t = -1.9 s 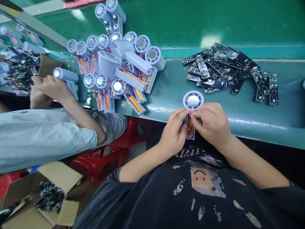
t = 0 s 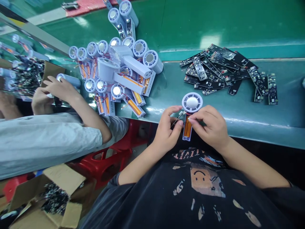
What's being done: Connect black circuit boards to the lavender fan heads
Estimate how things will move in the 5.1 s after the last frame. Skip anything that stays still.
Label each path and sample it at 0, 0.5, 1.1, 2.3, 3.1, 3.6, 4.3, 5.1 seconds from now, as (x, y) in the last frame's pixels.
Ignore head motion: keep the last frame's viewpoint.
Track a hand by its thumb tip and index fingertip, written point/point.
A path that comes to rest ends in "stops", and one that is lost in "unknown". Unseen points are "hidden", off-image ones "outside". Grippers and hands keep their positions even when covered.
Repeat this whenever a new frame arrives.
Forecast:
black circuit board: (178, 118) (182, 118) hidden (202, 135) (205, 128) (206, 127) (204, 126) (202, 126)
left hand: (182, 122)/(181, 111) (182, 120)/(189, 113) (185, 126)/(195, 117) (192, 120)/(195, 118) (190, 120)/(194, 117) (190, 117)/(193, 111) (188, 113)/(190, 102) (187, 118)/(189, 118)
right hand: (190, 119)/(189, 121) (191, 115)/(192, 122) (190, 116)/(195, 117) (197, 134)/(189, 134) (199, 122)/(197, 127) (199, 120)/(199, 125) (196, 119)/(198, 122) (195, 121)/(198, 116)

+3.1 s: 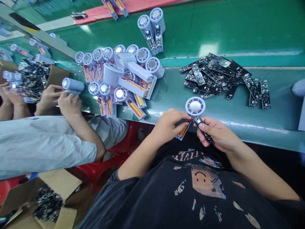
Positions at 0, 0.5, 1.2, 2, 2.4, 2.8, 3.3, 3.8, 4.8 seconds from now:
lavender handheld fan body: (191, 115) (190, 115) (192, 112) (189, 116) (190, 116) (189, 119) (190, 124) (190, 125) (190, 127)
left hand: (189, 122)/(193, 120) (189, 119)/(192, 114) (187, 116)/(189, 105) (187, 120)/(188, 120) (190, 121)/(186, 122) (185, 121)/(199, 111) (187, 125)/(189, 113) (189, 126)/(192, 118) (190, 125)/(193, 125)
right hand: (197, 124)/(196, 129) (197, 122)/(198, 127) (195, 121)/(197, 125) (194, 124)/(197, 119) (194, 124)/(197, 127) (194, 126)/(201, 134) (197, 128)/(202, 137) (196, 127)/(203, 136) (199, 133)/(197, 128)

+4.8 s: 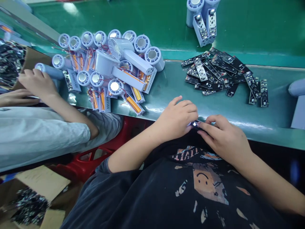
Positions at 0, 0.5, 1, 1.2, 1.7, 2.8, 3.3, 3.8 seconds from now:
lavender handheld fan body: (192, 124) (191, 122) (192, 122) (193, 123) (196, 124) outside hidden hidden
black circuit board: (200, 126) (199, 124) (199, 123) (199, 123) (206, 125) outside hidden hidden
left hand: (192, 122)/(194, 121) (191, 121)/(194, 118) (195, 125)/(195, 120) (196, 124)/(196, 121) (196, 124)/(196, 121) (194, 118)/(200, 110) (157, 108)/(164, 103) (129, 78)/(139, 71)
right hand: (201, 130)/(198, 125) (200, 127)/(197, 122) (199, 126)/(197, 122) (200, 126)/(197, 122) (217, 129)/(211, 123) (284, 117)/(294, 115) unknown

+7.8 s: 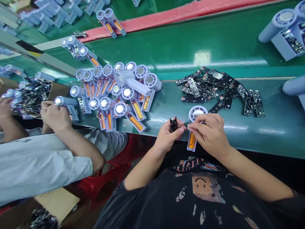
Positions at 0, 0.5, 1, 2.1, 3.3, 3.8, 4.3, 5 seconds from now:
black circuit board: (173, 125) (181, 128) (180, 131) (184, 130) (179, 132) (184, 131) stops
left hand: (186, 128)/(182, 125) (190, 127)/(186, 131) (184, 133)/(187, 126) (183, 132)/(190, 126) (180, 133)/(187, 122) (183, 136)/(196, 133) (182, 137)/(195, 134) (182, 137)/(191, 137)
right hand: (191, 126)/(189, 127) (190, 126)/(188, 127) (190, 126)/(190, 132) (190, 128)/(190, 134) (199, 134)/(198, 126) (204, 127)/(200, 125) (209, 133)/(204, 135) (205, 132)/(199, 135)

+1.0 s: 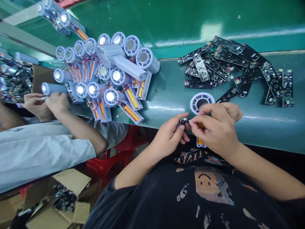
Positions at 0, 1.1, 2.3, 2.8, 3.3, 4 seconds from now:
black circuit board: (182, 123) (187, 122) (180, 124) (187, 123) stops
left hand: (186, 125)/(190, 117) (185, 125)/(195, 117) (182, 125)/(190, 112) (186, 129)/(202, 126) (184, 130)/(200, 127) (184, 130)/(195, 131)
right hand: (194, 118)/(194, 124) (194, 120)/(193, 126) (205, 128)/(204, 118) (212, 120)/(207, 118) (216, 126)/(210, 128) (213, 126)/(205, 129)

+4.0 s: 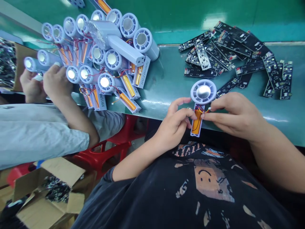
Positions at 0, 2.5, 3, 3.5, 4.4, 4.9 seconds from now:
lavender handheld fan body: (201, 103) hidden hidden (203, 91) (205, 88) (205, 89)
black circuit board: (188, 113) hidden hidden hidden (187, 101) (191, 104)
left hand: (183, 120)/(194, 120) outside unknown

